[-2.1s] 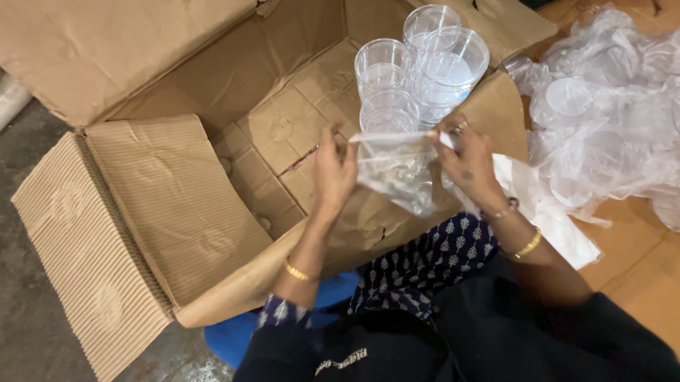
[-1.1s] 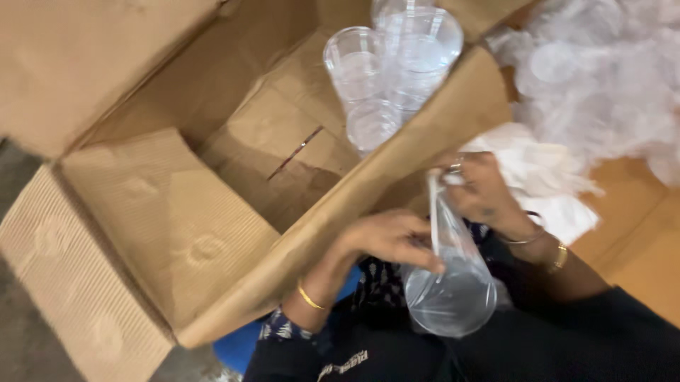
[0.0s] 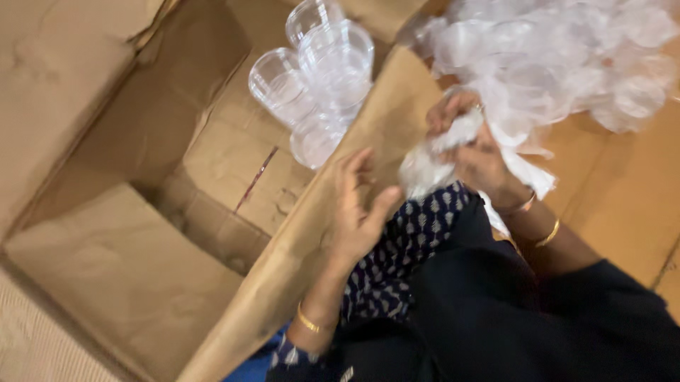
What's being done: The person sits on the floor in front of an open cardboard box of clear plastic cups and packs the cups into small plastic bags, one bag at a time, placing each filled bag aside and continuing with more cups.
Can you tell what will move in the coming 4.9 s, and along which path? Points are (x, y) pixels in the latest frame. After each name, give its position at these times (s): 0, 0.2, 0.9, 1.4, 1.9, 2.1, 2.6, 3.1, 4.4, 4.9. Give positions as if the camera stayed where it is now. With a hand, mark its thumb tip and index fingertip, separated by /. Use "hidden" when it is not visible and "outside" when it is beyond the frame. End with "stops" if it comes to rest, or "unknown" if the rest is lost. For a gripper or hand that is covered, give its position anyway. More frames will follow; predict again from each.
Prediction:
small clear plastic bag: (433, 161) (414, 185) (406, 200) (410, 204) (351, 82) (352, 91) (421, 216) (524, 91) hidden hidden
clear plastic cup: (338, 57) (338, 57) (338, 57) (338, 57) (338, 57) (335, 63) (418, 256) (520, 108) hidden hidden
left hand: (390, 188)/(374, 160) (390, 181)/(386, 171) (377, 200)/(373, 203) (346, 204)/(339, 194) (314, 62)/(290, 50) (321, 77)/(303, 73) (414, 234)/(428, 192) (372, 181)/(373, 166) (382, 184)/(376, 177) (382, 184)/(383, 180)
right hand: (446, 155)/(456, 110) (418, 176)/(417, 154) (416, 162)/(412, 168) (441, 173)/(458, 172) (384, 41)/(382, 33) (380, 46)/(375, 47) (396, 125)/(394, 127) (557, 25)/(562, 16) (400, 164)/(406, 159) (403, 171)/(412, 158)

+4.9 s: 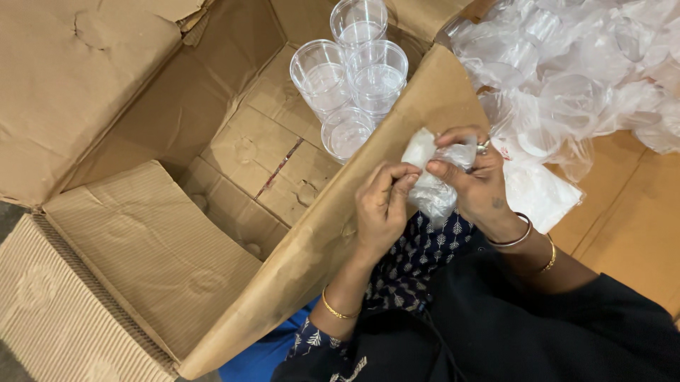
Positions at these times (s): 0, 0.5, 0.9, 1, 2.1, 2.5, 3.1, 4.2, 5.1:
small clear plastic bag: (433, 180) (429, 189) (419, 192) (417, 201) (392, 104) (410, 123) (431, 260) (440, 270) (457, 288)
clear plastic cup: (378, 70) (378, 70) (378, 70) (378, 70) (376, 79) (386, 76) (437, 317) (408, 309) (440, 294)
left hand: (411, 174)/(411, 171) (423, 199)/(409, 181) (403, 199)/(399, 207) (378, 184)/(379, 199) (367, 96)/(345, 89) (384, 120)/(355, 93) (407, 292)/(397, 247) (387, 313)/(402, 243) (420, 296)/(435, 249)
right hand: (431, 165)/(441, 152) (440, 152)/(426, 167) (434, 154)/(422, 171) (436, 157)/(429, 173) (417, 65)/(409, 63) (451, 94)/(443, 83) (448, 243)/(435, 242) (486, 242)/(481, 244) (479, 253)/(475, 243)

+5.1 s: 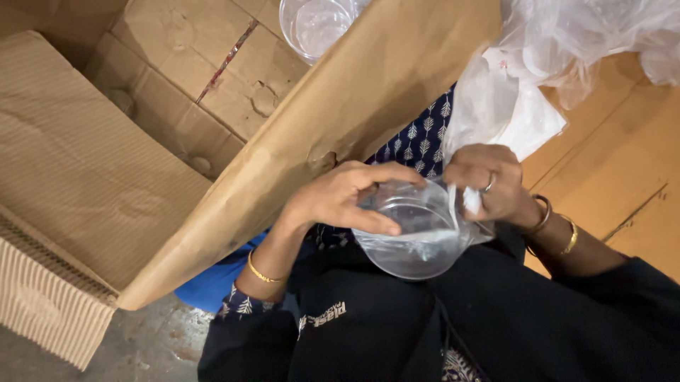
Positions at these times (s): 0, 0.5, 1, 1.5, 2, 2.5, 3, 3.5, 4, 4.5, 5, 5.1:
small clear plastic bag: (425, 221) (457, 167) outside hidden hidden hidden hidden hidden hidden hidden hidden hidden
clear plastic cup: (410, 233) (449, 189) hidden hidden hidden hidden hidden hidden hidden hidden hidden hidden
small clear plastic bag: hidden hidden hidden (424, 52) (437, 58) (411, 95) (406, 102) (390, 93) (372, 101) outside outside outside
left hand: (387, 229)/(409, 179) (463, 191)/(447, 160) (431, 154)/(437, 107) (389, 86)/(380, 73) (393, 91)/(373, 51) (380, 75)/(369, 61) (379, 69)/(376, 67) (345, 70)/(355, 79) (309, 86)/(300, 87) outside outside outside
right hand: (453, 185)/(452, 175) (483, 115)/(486, 101) outside (430, 78)/(427, 38) (415, 76)/(435, 65) (424, 54)/(421, 51) (412, 65)/(452, 34) (414, 50)/(402, 66) (402, 78)/(424, 96) outside outside outside

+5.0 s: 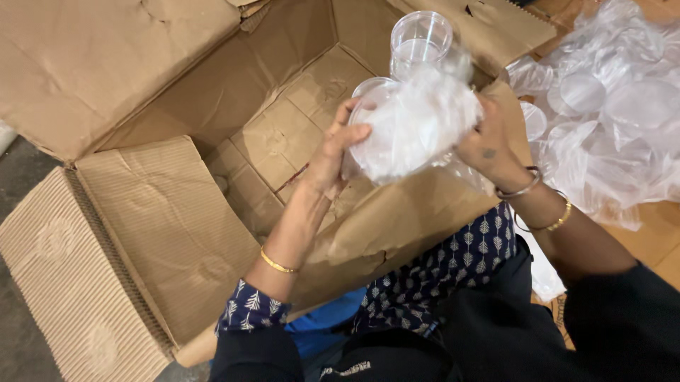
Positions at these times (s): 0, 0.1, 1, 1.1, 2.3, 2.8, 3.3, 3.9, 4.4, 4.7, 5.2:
small clear plastic bag: (423, 122) (435, 126) (604, 109) (587, 123) hidden hidden hidden hidden hidden hidden hidden
clear plastic cup: (388, 136) (392, 142) (604, 114) (587, 128) hidden hidden hidden hidden hidden hidden hidden
small clear plastic bag: hidden hidden hidden hidden (451, 199) (450, 202) (457, 184) (448, 192) (446, 209) (443, 215) (430, 107)
left hand: (364, 129)/(367, 104) (363, 138)/(371, 104) (411, 181)/(415, 170) (406, 178)/(409, 163) (444, 202)/(440, 189) (421, 186)/(422, 181) (434, 189)/(432, 185) (443, 196)/(435, 184) (429, 202)/(434, 206) (394, 184)/(390, 179) (385, 87)/(387, 75)
right hand: (446, 115)/(440, 105) (458, 125)/(455, 105) (648, 92)/(643, 79) (595, 101)/(612, 68) (458, 180)/(467, 176) (458, 182)/(476, 178) (456, 183)/(466, 179) (477, 165)/(470, 171) (457, 172)/(454, 183) (476, 172)/(487, 186) (480, 81)/(481, 84)

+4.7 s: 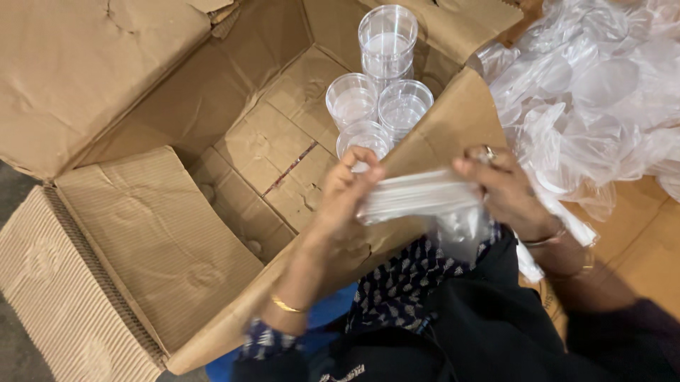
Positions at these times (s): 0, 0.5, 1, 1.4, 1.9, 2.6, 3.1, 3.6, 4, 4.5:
small clear plastic bag: (430, 207) (411, 101) (423, 191) (394, 74) (399, 97) (457, 233) (559, 145) hidden hidden hidden
clear plastic cup: (388, 34) (388, 34) (388, 34) (388, 43) (385, 81) (455, 247) (554, 156) hidden hidden hidden
small clear plastic bag: hidden hidden hidden hidden hidden hidden hidden (458, 169) (454, 181) (453, 193)
left hand: (380, 179)/(377, 175) (365, 85)/(367, 73) (367, 153)/(376, 153) (354, 32)/(335, 18) (350, 83)/(364, 63) (452, 249)/(461, 232) (446, 183)/(444, 152) (442, 194)/(433, 172) (427, 178)/(426, 172) (429, 187)/(425, 191)
right hand: (459, 162)/(471, 175) (457, 73)/(458, 76) (472, 86)/(463, 91) (424, 41)/(428, 27) (436, 67)/(434, 68) (460, 192)/(448, 175) (555, 113)/(551, 94) (458, 170)/(457, 161) (455, 176)/(473, 178) (447, 187)/(470, 170)

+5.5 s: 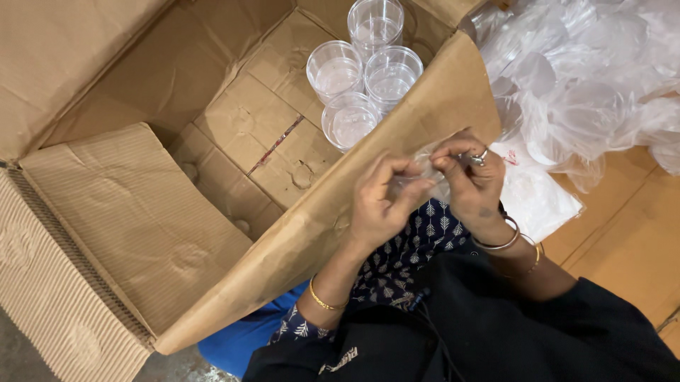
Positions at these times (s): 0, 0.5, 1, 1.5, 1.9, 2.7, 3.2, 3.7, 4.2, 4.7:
small clear plastic bag: (430, 172) (420, 172) (417, 189) (399, 209) (374, 175) (358, 126) (388, 166) (412, 234) (449, 211) (488, 266)
clear plastic cup: (351, 121) (351, 121) (351, 121) (351, 121) (351, 121) (345, 120) (376, 173) (345, 208) (400, 197) (479, 234)
left hand: (425, 184)/(415, 172) (427, 182)/(416, 167) (407, 180)/(402, 180) (358, 172)/(357, 164) (322, 153)/(316, 142) (325, 102)/(313, 93) (336, 164)/(359, 141) (313, 228)/(335, 194) (380, 222)/(358, 196) (468, 250)/(461, 212)
right hand: (436, 159)/(440, 161) (443, 147)/(461, 130) (425, 159)/(431, 158) (418, 181)/(452, 188) (411, 124)/(424, 126) (378, 88)/(394, 95) (448, 181)/(448, 171) (460, 232)/(468, 226) (488, 229)/(493, 229) (513, 293)/(489, 292)

